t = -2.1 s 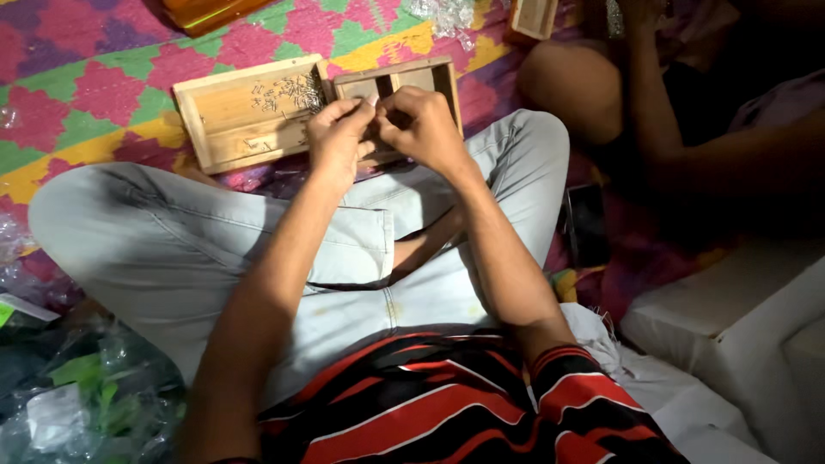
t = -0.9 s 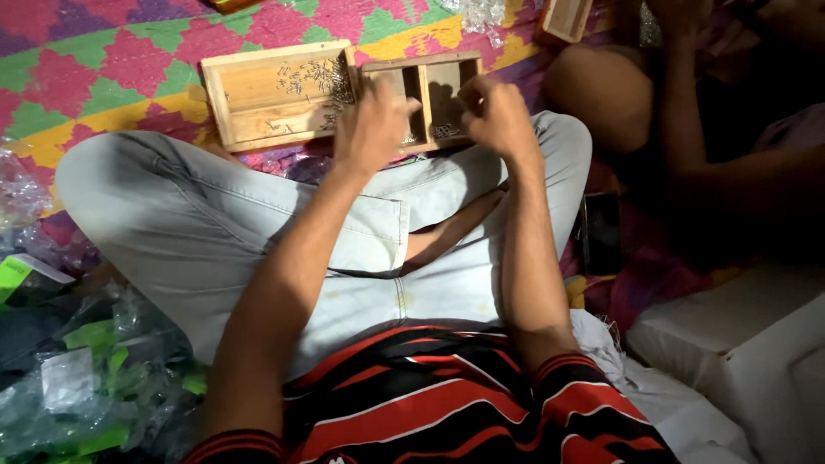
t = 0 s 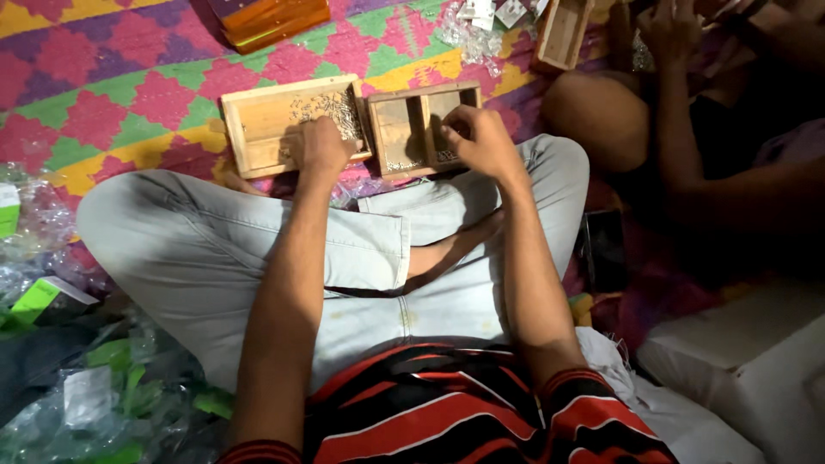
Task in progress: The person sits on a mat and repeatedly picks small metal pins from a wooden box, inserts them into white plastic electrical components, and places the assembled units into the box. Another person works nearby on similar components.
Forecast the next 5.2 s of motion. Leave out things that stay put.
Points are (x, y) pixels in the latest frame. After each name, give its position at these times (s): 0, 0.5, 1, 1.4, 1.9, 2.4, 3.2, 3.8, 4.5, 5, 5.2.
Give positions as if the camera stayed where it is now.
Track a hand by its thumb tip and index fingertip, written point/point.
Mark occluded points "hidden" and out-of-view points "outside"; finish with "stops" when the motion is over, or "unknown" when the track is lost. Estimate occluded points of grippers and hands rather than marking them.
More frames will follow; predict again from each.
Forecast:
pinch of small metal pins: hidden hidden hidden hidden (353, 120) (385, 135) (367, 133) (396, 132) (390, 130) (383, 128) (382, 125)
left hand: (350, 145)/(333, 139) (345, 138)/(339, 134) (350, 143)/(340, 141) (344, 143)/(342, 142) (358, 120)/(356, 122) (382, 129)/(382, 131) (363, 115)/(373, 141) (385, 128)/(378, 109) (386, 122)/(386, 109) (380, 113)/(396, 123) (373, 113)/(393, 109)
right hand: (446, 130)/(447, 124) (470, 360)/(402, 336) (463, 371)/(370, 338) (462, 386)/(363, 347) (400, 131)/(392, 141) (391, 133)/(385, 141) (373, 150)/(375, 144) (393, 133)/(390, 141) (396, 131)/(392, 142) (368, 150)/(369, 151) (378, 139)/(381, 143)

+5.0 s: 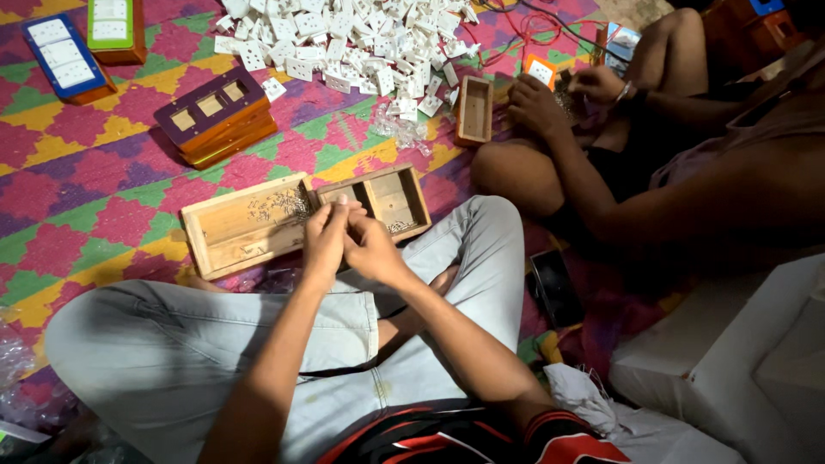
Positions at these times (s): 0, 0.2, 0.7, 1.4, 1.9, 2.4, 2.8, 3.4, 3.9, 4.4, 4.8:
left hand: (342, 199)/(358, 204) (336, 200)/(353, 193) (347, 208)/(341, 198) (349, 204)/(352, 217) (350, 206)/(356, 225) (348, 199)/(353, 225) (351, 203)/(359, 226) (349, 210)/(354, 227) (349, 209)/(352, 227) (326, 199)/(317, 205) (308, 225)/(311, 216)
right hand: (336, 231)/(337, 232) (344, 220)/(347, 223) (353, 213)/(358, 217) (357, 220)/(362, 218) (361, 218)/(361, 220) (367, 197)/(364, 217) (357, 208)/(362, 215) (358, 220)/(359, 218) (368, 222)/(365, 215) (389, 218)/(407, 201) (389, 208)/(399, 204)

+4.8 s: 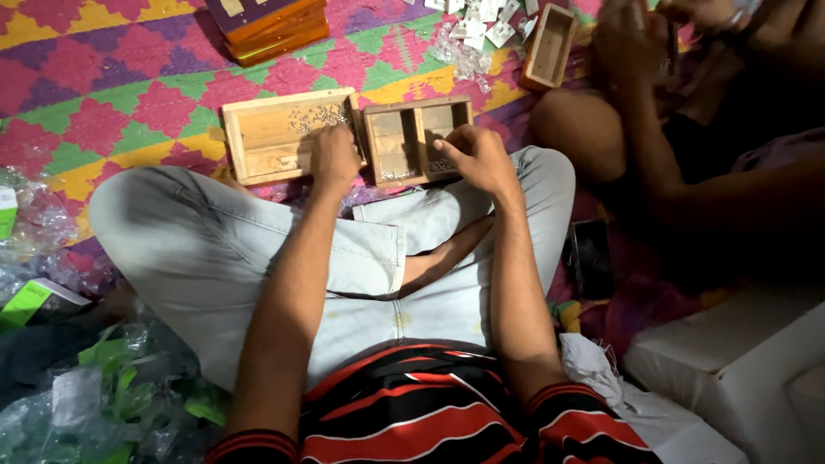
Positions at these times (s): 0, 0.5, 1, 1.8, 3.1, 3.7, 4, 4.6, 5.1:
left hand: (345, 151)/(349, 141) (341, 143)/(344, 138) (397, 138)/(395, 127) (399, 140)/(392, 134) (405, 129)/(386, 142) (405, 133)/(389, 145) (405, 131)/(392, 145) (406, 130)/(385, 140) (408, 135)/(396, 153)
right hand: (437, 144)/(448, 142) (429, 149)/(442, 147) (407, 133)/(407, 145) (410, 140)/(408, 148) (408, 147)/(409, 156) (417, 148)/(415, 153) (417, 149)/(415, 153) (414, 159)/(414, 158) (413, 155)/(416, 154)

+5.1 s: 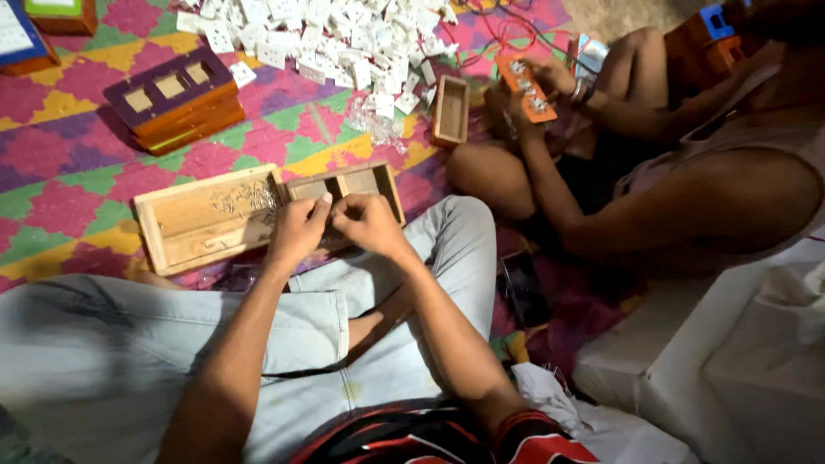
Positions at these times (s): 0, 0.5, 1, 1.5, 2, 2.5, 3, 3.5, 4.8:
left hand: (328, 197)/(320, 215) (325, 201)/(328, 215) (296, 199)/(280, 196) (279, 227)/(272, 225) (276, 228)/(264, 216) (263, 224)/(258, 217) (302, 216)/(298, 204) (307, 216)/(306, 208) (299, 210)/(292, 214)
right hand: (336, 216)/(339, 214) (335, 216)/(336, 215) (362, 215)/(371, 207) (355, 205)/(365, 205) (353, 209)/(363, 208) (352, 214)/(358, 211) (314, 218)/(314, 224) (318, 214)/(319, 228) (315, 206)/(311, 217)

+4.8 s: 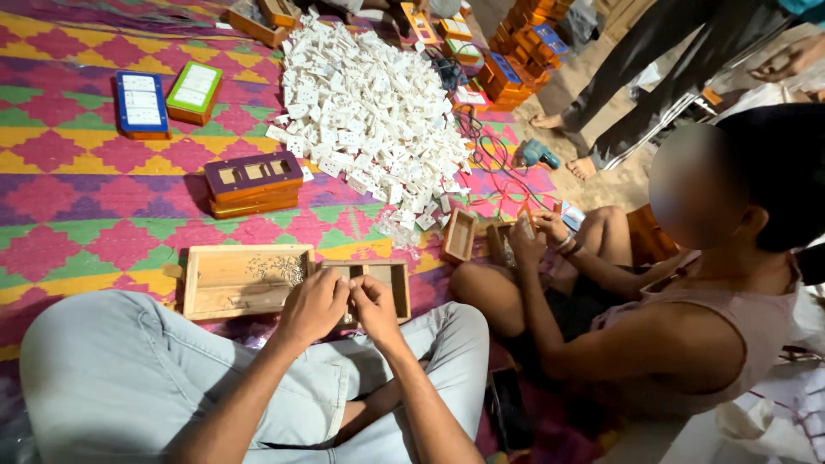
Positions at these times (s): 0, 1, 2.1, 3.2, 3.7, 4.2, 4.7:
pinch of small metal pins: (351, 284) (344, 289) (349, 294) (353, 298) (360, 298) (358, 295) (359, 303)
left hand: (345, 279)/(336, 282) (338, 284)/(334, 287) (348, 279)/(338, 297) (348, 291)/(342, 309) (355, 288)/(353, 305) stops
right hand: (352, 282)/(346, 291) (345, 290)/(342, 292) (355, 304)/(351, 304) (361, 305)/(360, 299) (371, 286)/(360, 310) (358, 293)/(356, 310) (364, 304)/(364, 303)

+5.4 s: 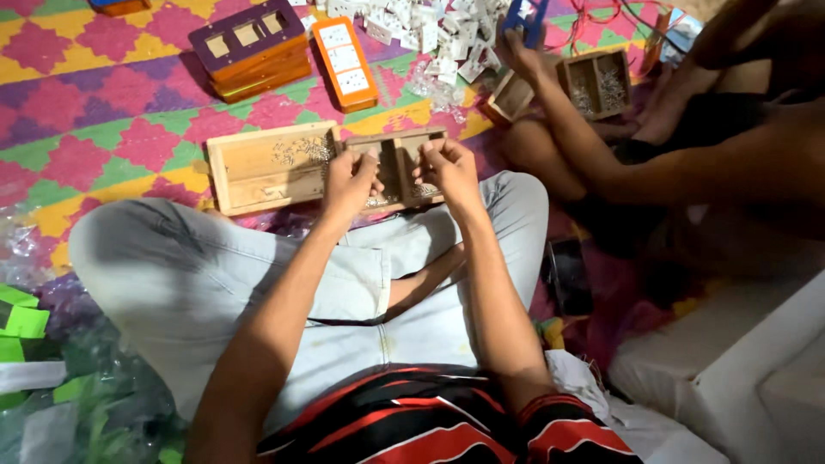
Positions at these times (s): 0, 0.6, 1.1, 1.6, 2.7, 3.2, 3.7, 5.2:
pinch of small metal pins: hidden hidden hidden hidden hidden (365, 166) (382, 183) (356, 171)
left hand: (374, 154)/(373, 169) (382, 155)/(376, 172) (385, 163)/(372, 173) (346, 149)/(342, 146) (338, 164)/(323, 162) (356, 178)/(351, 177) (379, 185)/(376, 181) (347, 153)/(361, 161)
right hand: (425, 146)/(421, 155) (389, 159)/(387, 179) (408, 164)/(409, 158) (418, 158)/(427, 157) (408, 144)/(411, 149) (371, 165)/(368, 184) (380, 174)/(375, 194) (363, 190)/(364, 184)

